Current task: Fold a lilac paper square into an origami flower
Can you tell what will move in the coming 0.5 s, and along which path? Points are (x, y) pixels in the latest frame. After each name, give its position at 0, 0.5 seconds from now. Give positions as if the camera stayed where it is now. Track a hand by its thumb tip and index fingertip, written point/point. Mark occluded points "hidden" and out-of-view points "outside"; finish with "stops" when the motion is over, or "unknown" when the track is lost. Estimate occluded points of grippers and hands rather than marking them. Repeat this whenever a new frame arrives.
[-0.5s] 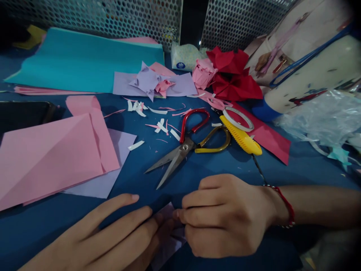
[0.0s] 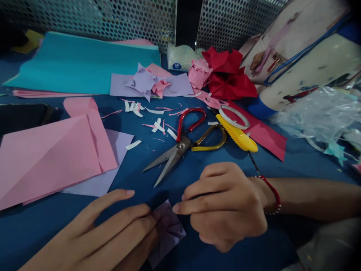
right hand: (189, 235)/(194, 223) (173, 238)/(181, 229)

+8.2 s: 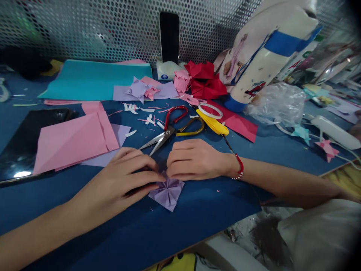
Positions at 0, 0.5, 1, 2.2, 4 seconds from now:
folded lilac origami paper square: (167, 190) (167, 190) (166, 191) (166, 193) (167, 179)
right hand: (166, 177)/(165, 174) (166, 178)/(165, 174) (167, 183)/(169, 179) (165, 184)/(169, 178) (154, 130)/(153, 130)

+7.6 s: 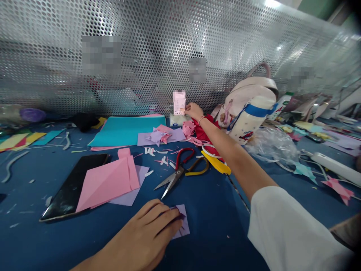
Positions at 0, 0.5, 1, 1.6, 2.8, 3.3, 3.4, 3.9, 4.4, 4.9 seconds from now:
left hand: (166, 227)/(187, 223) (170, 228)/(186, 223) (175, 232)/(186, 223) (177, 233)/(188, 221) (172, 236)/(185, 226) (168, 231)/(186, 226) (169, 230)/(185, 226) (165, 233)/(186, 227) (166, 232)/(184, 228) (163, 231)/(185, 224)

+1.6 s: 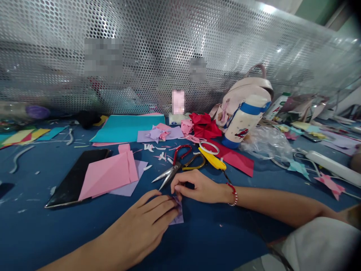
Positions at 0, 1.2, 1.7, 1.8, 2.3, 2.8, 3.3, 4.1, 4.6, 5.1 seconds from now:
folded lilac origami paper square: (176, 210) (177, 209) (178, 209) (178, 210) (177, 211) (177, 211) (177, 211) (177, 214) (178, 217) (181, 220)
left hand: (172, 222)/(183, 211) (167, 223)/(180, 216) (164, 220)/(181, 216) (165, 218)/(181, 216) (161, 222)/(181, 217) (163, 221)/(180, 218) (159, 221)/(181, 215) (173, 228)/(180, 220) (169, 225)/(181, 217) (167, 231)/(181, 224)
right hand: (172, 190)/(173, 195) (174, 180)/(175, 184) (175, 185)/(174, 190) (174, 193)/(174, 196) (175, 201)/(176, 200) (179, 201)/(181, 200) (179, 199)/(179, 200) (177, 203)/(177, 199) (178, 200)/(175, 205) (177, 203)/(179, 206)

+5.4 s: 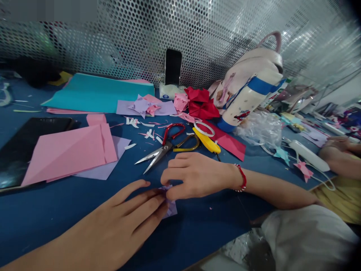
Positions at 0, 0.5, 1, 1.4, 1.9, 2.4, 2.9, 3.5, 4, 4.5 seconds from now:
left hand: (152, 224)/(168, 210) (151, 224)/(170, 211) (149, 225)/(168, 212) (153, 231)/(169, 212) (155, 231)/(169, 214) (153, 226)/(168, 213) (156, 223)/(170, 211) (152, 218)/(170, 212) (152, 217)/(173, 212) unknown
right hand: (164, 193)/(168, 193) (161, 196)/(165, 191) (158, 195)/(166, 192) (160, 192)/(159, 186) (163, 191)/(173, 190) (164, 195)/(177, 190) (165, 189)/(177, 188) (165, 187)/(179, 189) (167, 186)/(179, 189) (164, 187)/(170, 188)

